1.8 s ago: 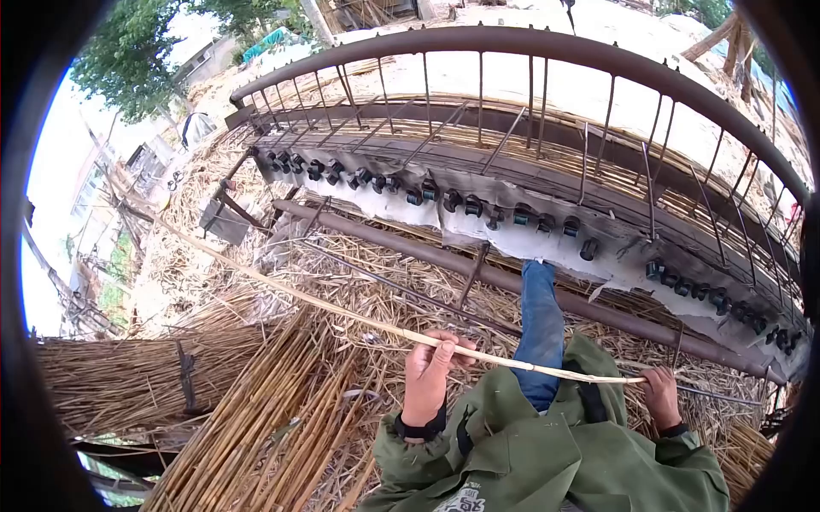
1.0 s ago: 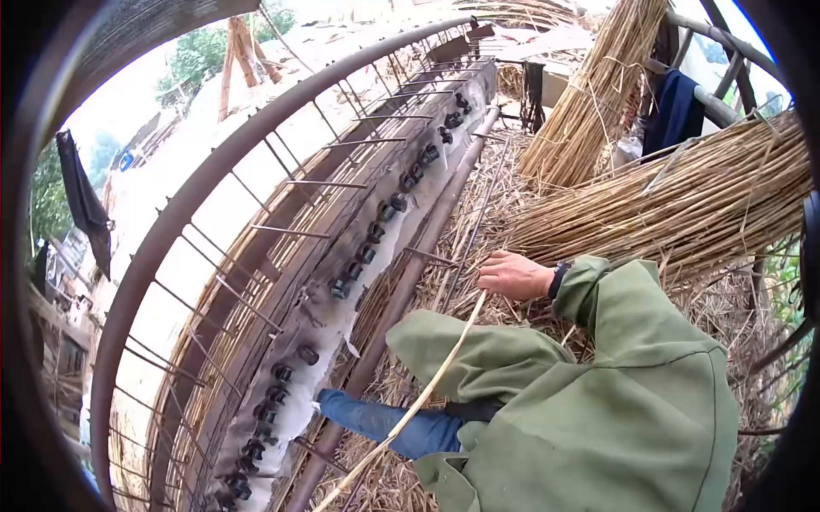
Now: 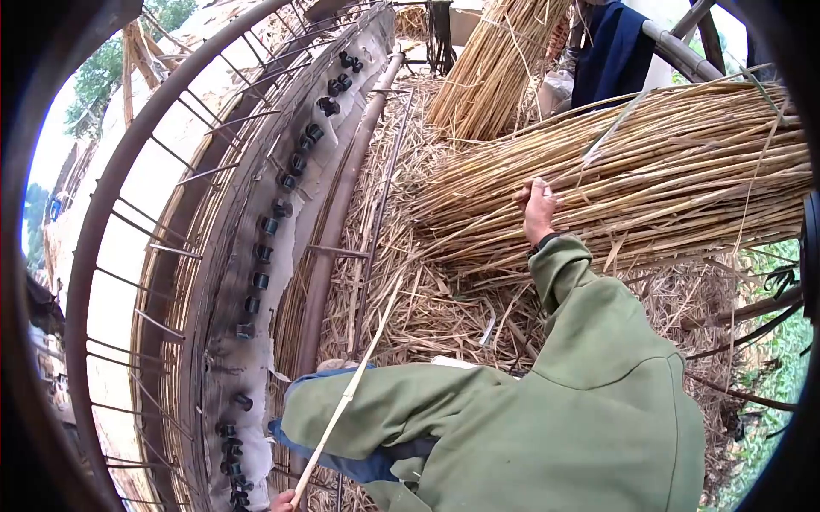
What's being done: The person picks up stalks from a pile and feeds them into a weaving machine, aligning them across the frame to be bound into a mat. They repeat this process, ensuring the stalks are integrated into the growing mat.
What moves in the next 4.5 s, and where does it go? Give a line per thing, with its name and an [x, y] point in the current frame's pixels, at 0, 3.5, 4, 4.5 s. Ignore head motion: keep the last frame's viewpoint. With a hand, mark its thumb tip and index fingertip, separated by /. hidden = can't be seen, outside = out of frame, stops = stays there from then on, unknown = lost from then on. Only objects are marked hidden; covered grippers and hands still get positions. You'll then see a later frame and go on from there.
long pale reed stalk: [327, 435] hidden hidden [173, 339]
thin reed stalk: [564, 180] hidden hidden [208, 187]

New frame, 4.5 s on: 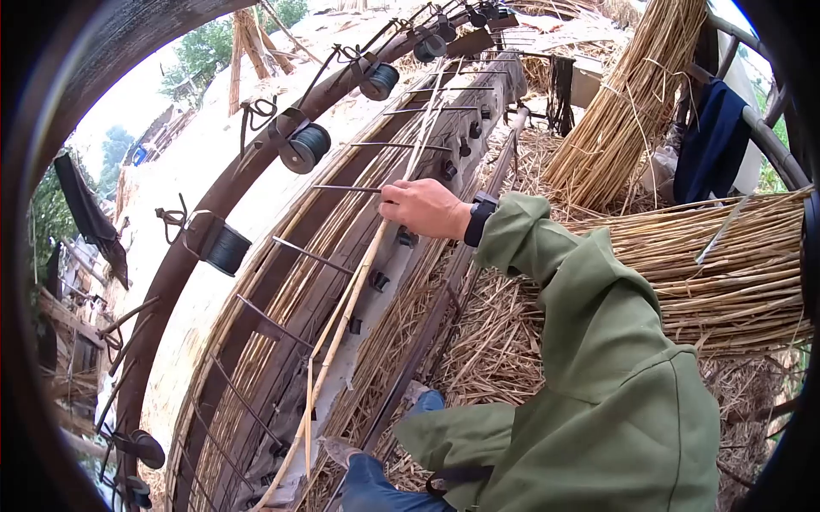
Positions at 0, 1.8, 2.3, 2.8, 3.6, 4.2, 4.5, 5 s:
thin reed stalk: [391, 211] [294, 235] stops
small bunch of reed stalks: hidden hidden hidden [664, 205] [289, 405] outside outside [251, 506]

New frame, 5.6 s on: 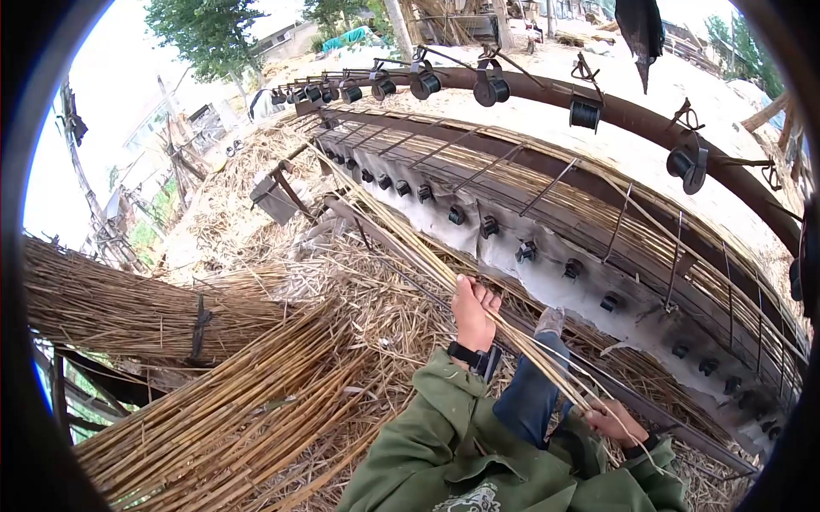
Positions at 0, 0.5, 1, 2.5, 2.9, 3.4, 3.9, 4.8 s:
small bunch of reed stalks: [455, 284] [491, 304] [508, 318] [524, 336] [521, 341] [475, 330] [455, 334] [511, 316]
single long reed stalk: hidden hidden hidden hidden hidden [570, 259] [581, 263] [714, 375]
left hand: [461, 276]/[474, 285] [516, 315]/[526, 316] [534, 319]/[541, 320] [529, 324]/[539, 334] [541, 338]/[547, 333] [517, 336]/[527, 335] [497, 340]/[514, 344] [585, 350]/[597, 352]
right hand: [587, 415]/[585, 417] [581, 390]/[581, 385] [610, 385]/[615, 380] [593, 384]/[596, 372] [592, 384]/[595, 376] [654, 353]/[658, 347] [682, 362]/[685, 362] [749, 399]/[742, 391]

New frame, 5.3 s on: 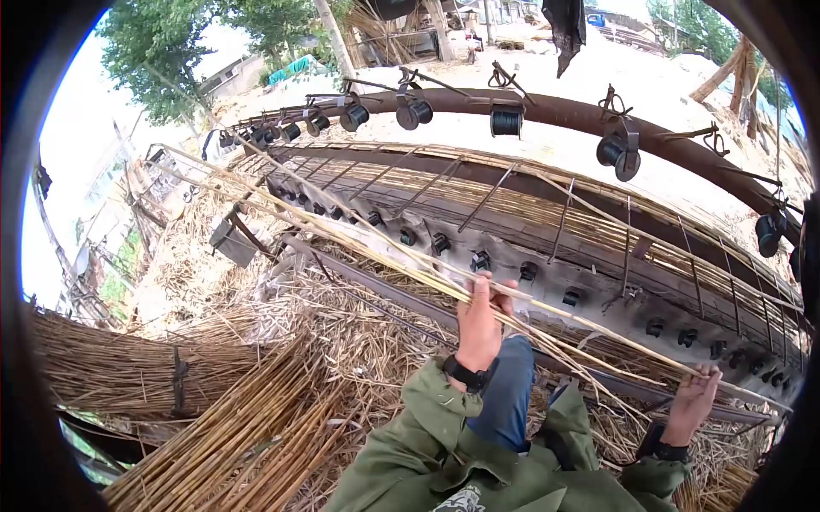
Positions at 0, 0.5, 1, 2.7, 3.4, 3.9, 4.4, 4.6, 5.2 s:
small bunch of reed stalks: [436, 282] [422, 259] [444, 236] hidden [413, 298] [429, 293] [420, 302] [445, 314] [448, 323]
single long reed stalk: [538, 305] [509, 287] [507, 267] hidden [501, 183] stops
yellow reed stalk: hidden hidden hidden hidden hidden hidden [444, 266] [451, 312] [471, 328]
left hand: [481, 280]/[491, 278] [468, 262]/[479, 264] [480, 243]/[489, 244] unknown
right hand: [717, 373]/[708, 368] [693, 362]/[687, 358] [629, 344]/[613, 337] unknown

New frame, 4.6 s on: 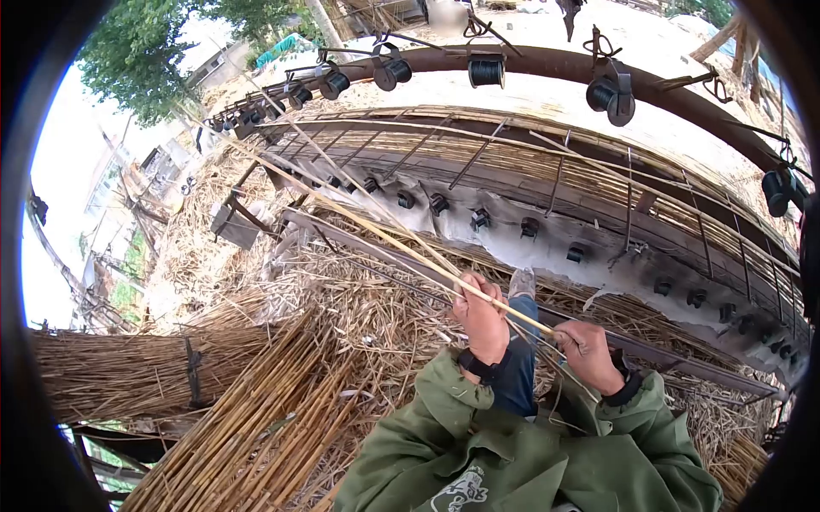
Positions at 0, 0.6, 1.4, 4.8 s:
small bunch of reed stalks: [436, 275] [439, 285] [393, 264] [607, 366]
yellow reed stalk: [442, 273] [464, 289] [486, 256] hidden
left hand: [463, 275]/[477, 284] [472, 285]/[482, 283] [406, 244]/[421, 234] [316, 204]/[336, 212]
right hand: [559, 336]/[560, 335] [565, 330]/[564, 321] [604, 309]/[600, 294] [645, 399]/[647, 388]

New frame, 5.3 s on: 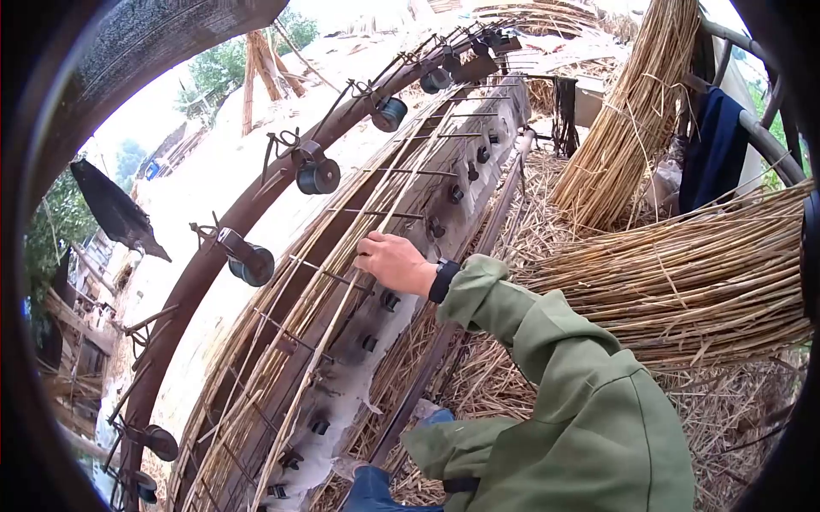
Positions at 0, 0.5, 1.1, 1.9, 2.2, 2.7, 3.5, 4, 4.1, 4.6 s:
small bunch of reed stalks: [353, 421] [322, 330] [230, 443] [266, 343] [253, 366] [260, 356] hidden hidden hidden hidden

